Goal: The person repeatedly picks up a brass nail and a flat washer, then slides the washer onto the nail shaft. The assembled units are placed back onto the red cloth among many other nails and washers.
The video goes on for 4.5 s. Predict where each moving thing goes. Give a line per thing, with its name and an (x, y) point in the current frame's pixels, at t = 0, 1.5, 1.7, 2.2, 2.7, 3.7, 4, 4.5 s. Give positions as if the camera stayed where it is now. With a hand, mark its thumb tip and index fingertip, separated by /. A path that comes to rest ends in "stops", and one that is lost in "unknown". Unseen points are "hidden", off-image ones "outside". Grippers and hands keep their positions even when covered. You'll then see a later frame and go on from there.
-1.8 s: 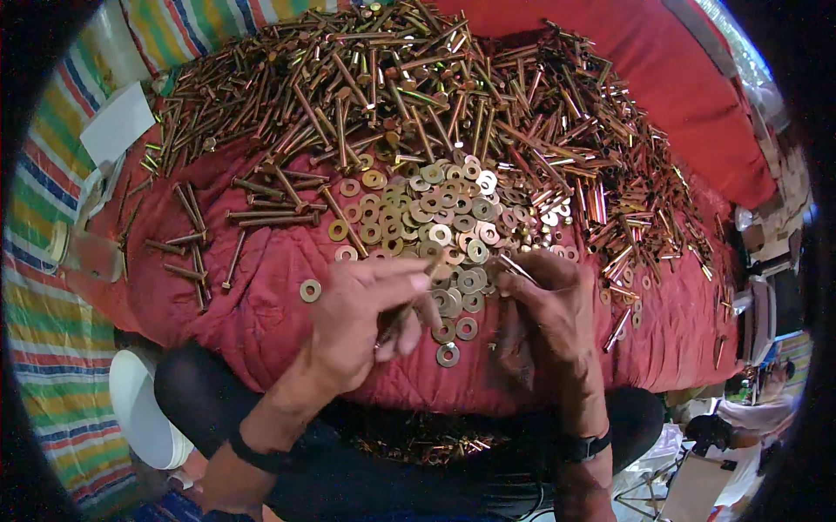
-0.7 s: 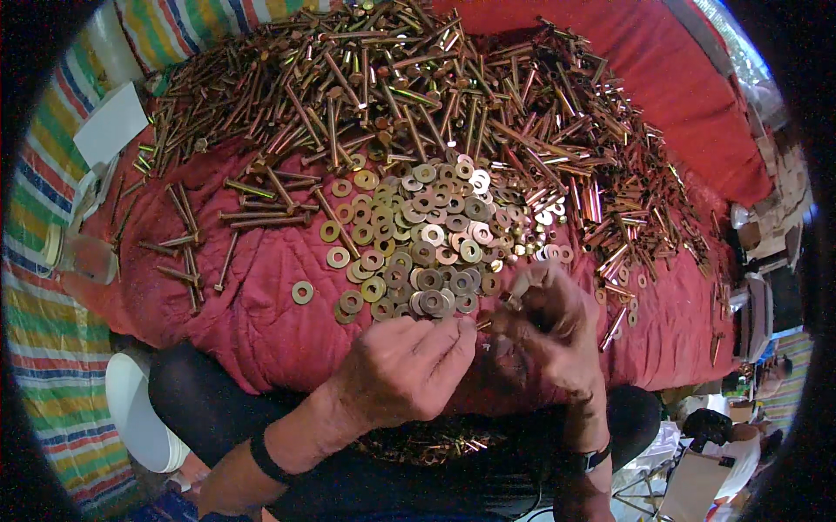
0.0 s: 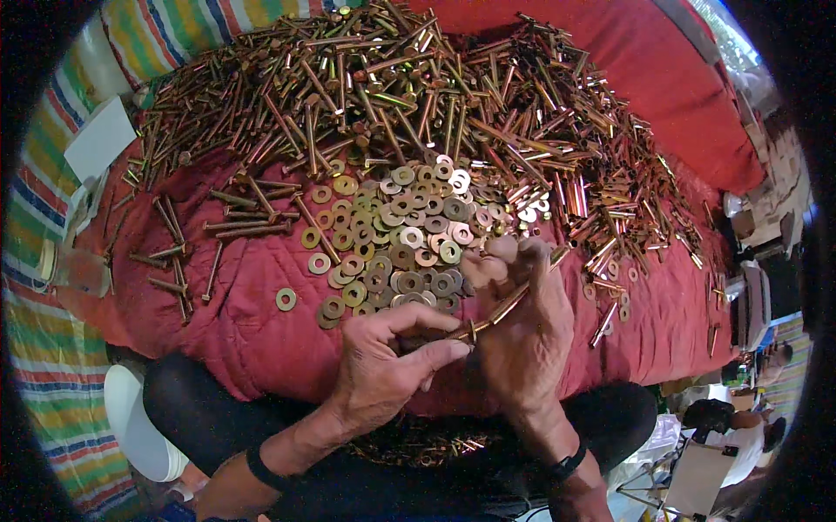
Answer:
long brass bolt: (451, 338) (428, 329) (427, 309) (439, 340) (430, 354) (446, 348) (436, 338) (427, 344)
short brass sleeve: (507, 308) (449, 321) (448, 302) (462, 333) (459, 348) (464, 342) (459, 331) (459, 343)
small brass nut: hidden hidden hidden (491, 320) (483, 346) (485, 336) (482, 324) (482, 340)
left hand: (460, 346)/(456, 328) (430, 325)/(439, 320) (442, 316)/(450, 303) (440, 333)/(447, 338) (443, 342)/(443, 364) (438, 359)/(438, 341) (445, 349)/(437, 329) (444, 355)/(442, 341)
right hand: (552, 266)/(517, 244) (544, 290)/(533, 272) (551, 266)/(546, 248) (491, 341)/(489, 302) (486, 369)/(485, 336) (478, 313)/(479, 336) (527, 288)/(508, 324) (476, 362)/(479, 320)

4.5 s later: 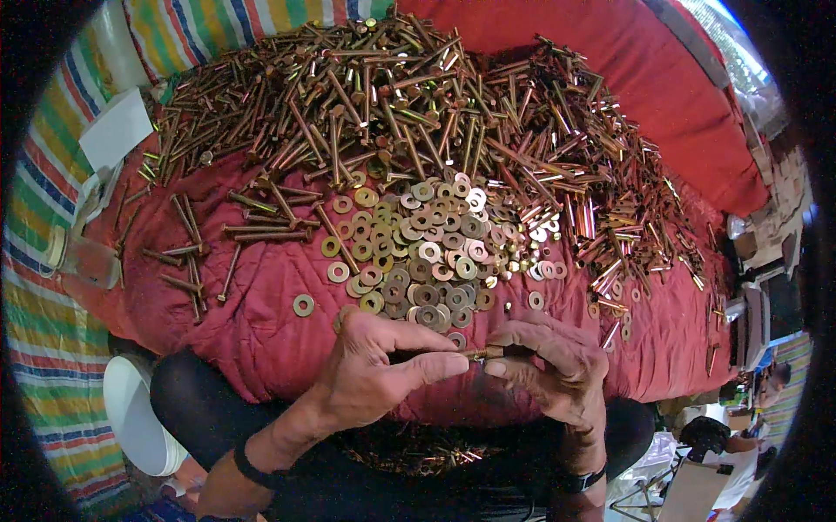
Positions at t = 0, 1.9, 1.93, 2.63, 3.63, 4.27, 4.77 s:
long brass bolt: (337, 239) (337, 239) (337, 239) (337, 239) (354, 218) (380, 259) (430, 317)
left hand: (458, 365)/(455, 352) (456, 364)/(458, 368) (457, 364)/(459, 368) (461, 364)/(459, 380) (329, 238)/(332, 222) (404, 289)/(406, 278) (421, 316)/(438, 330)
right hand: (486, 373)/(492, 333) (483, 380)/(500, 341) (483, 380)/(499, 343) (475, 370)/(491, 354) (569, 233)/(580, 222) (593, 242)/(578, 247) (490, 310)/(494, 291)

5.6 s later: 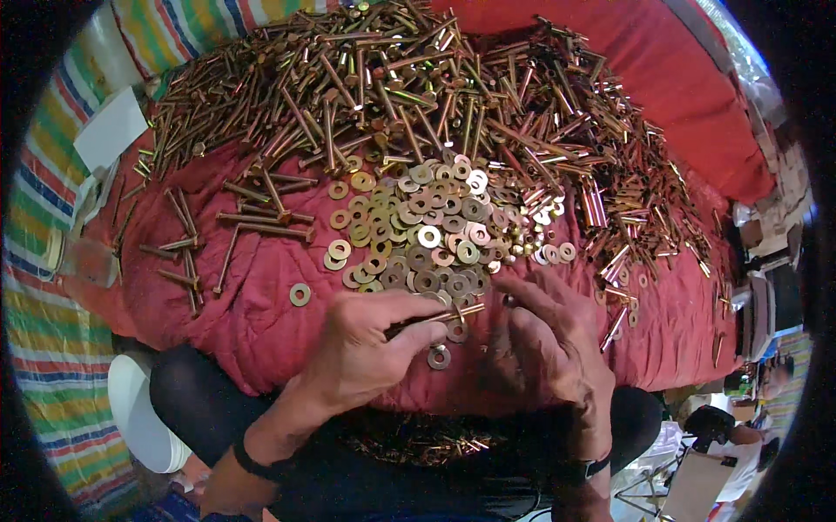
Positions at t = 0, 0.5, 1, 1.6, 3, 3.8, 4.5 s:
long brass bolt: (438, 318) (431, 355) (451, 345) (433, 328) (432, 333) (429, 364) (449, 353)
flat brass washer: (460, 313) (440, 355) hidden hidden hidden hidden hidden
short brass sleeve: (509, 301) (465, 356) (477, 342) (460, 318) (461, 327) (462, 359) (472, 345)
small brass nut: hidden hidden hidden hidden (484, 324) (486, 356) (493, 339)
left hand: (439, 328)/(443, 310) (438, 313)/(454, 333) (467, 353)/(471, 342) (444, 321)/(446, 325) (460, 335)/(452, 328) (451, 343)/(451, 367) (459, 365)/(456, 339)
right hand: (510, 324)/(502, 286) (472, 367)/(457, 338) (516, 284)/(519, 258) (517, 281)/(516, 256) (486, 331)/(476, 305) (488, 375)/(493, 343) (498, 343)/(496, 326)

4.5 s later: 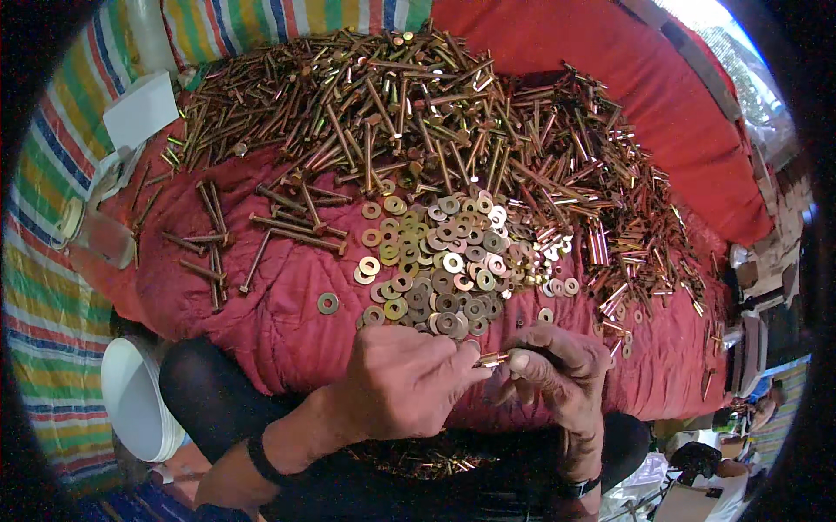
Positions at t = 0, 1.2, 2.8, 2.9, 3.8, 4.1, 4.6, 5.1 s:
long brass bolt: (470, 364) (458, 358) (466, 406) (460, 413) hidden hidden hidden hidden
long brass bolt: (308, 240) (308, 240) (308, 240) (308, 240) hidden hidden (384, 297) (454, 348)
flat brass washer: hidden hidden hidden hidden hidden hidden (468, 348) (487, 339)
short brass sleeve: (487, 360) (486, 353) (488, 413) (480, 424) hidden hidden hidden hidden
short brass sleeve: hidden hidden hidden hidden (600, 198) (565, 252) (479, 359) (513, 326)
small brass nut: (506, 356) (509, 351) (503, 418) (495, 433) hidden hidden hidden hidden
left hand: (473, 378)/(475, 354) (477, 366)/(470, 353) (479, 392)/(471, 388) (475, 398)/(468, 393) (332, 243)/(334, 240) (345, 222)/(344, 213) (393, 262)/(405, 267) (463, 355)/(462, 338)
right hand: (510, 360)/(508, 346) (506, 364)/(513, 340) (533, 335)/(537, 345) (550, 318)/(551, 336) (592, 219)/(585, 215) (533, 312)/(527, 301) (483, 358)/(478, 337) (505, 341)/(502, 329)

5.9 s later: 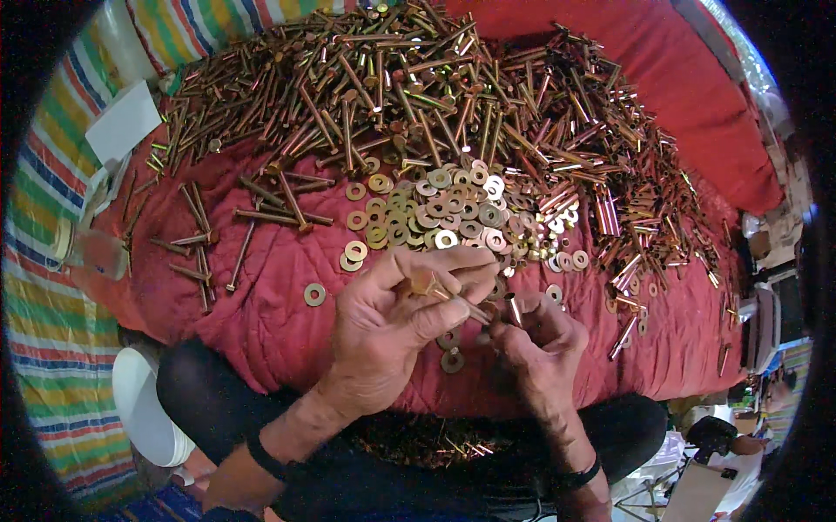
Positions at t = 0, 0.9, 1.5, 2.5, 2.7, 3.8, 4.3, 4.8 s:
long brass bolt: (457, 301) (454, 327) (443, 343) (471, 359) (462, 349) (446, 334) (451, 370) (453, 376)
flat brass washer: (495, 328) (502, 314) (477, 341) hidden hidden hidden hidden hidden
short brass sleeve: (515, 311) (521, 320) (501, 340) (502, 365) (496, 353) (474, 327) (483, 366) (484, 373)
left hand: (461, 308)/(452, 278) (454, 342)/(448, 320) (451, 351)/(447, 342) (490, 368)/(497, 355) (475, 356)/(484, 349) (465, 328)/(469, 337) (469, 357)/(461, 387) (476, 364)/(461, 399)
right hand: (496, 329)/(503, 316) (508, 335)/(515, 310) (522, 353)/(515, 326) (550, 272)/(555, 258) (540, 266)/(544, 251) (531, 316)/(527, 292) (505, 380)/(502, 353) (507, 384)/(504, 360)

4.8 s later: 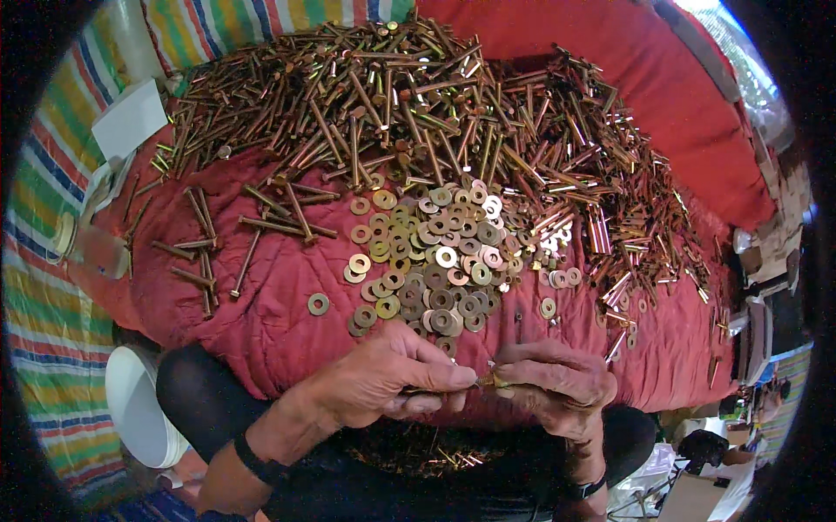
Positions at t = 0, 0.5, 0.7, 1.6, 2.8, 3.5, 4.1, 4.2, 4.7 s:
long brass bolt: (298, 211) (298, 211) (298, 211) (298, 211) hidden (331, 254) (358, 265) (369, 276) (430, 323)
flat brass washer: hidden hidden hidden hidden hidden hidden hidden (444, 319) (475, 315)
short brass sleeve: hidden hidden hidden hidden hidden (538, 255) (505, 283) (475, 313) (499, 289)
left hand: (473, 374)/(458, 406) (475, 383)/(469, 383) (475, 384)/(472, 381) (481, 378)/(466, 393) (312, 233)/(321, 213) (322, 265)/(327, 240) (347, 261)/(363, 257) (357, 269)/(379, 268) (424, 328)/(428, 333)
right hand: (501, 393)/(499, 370) (499, 377)/(508, 371) (521, 361)/(517, 377) (493, 394)/(503, 363) (571, 234)/(565, 210) (551, 270)/(551, 247) (498, 308)/(502, 298) (461, 324)/(469, 300) (488, 314)/(482, 305)

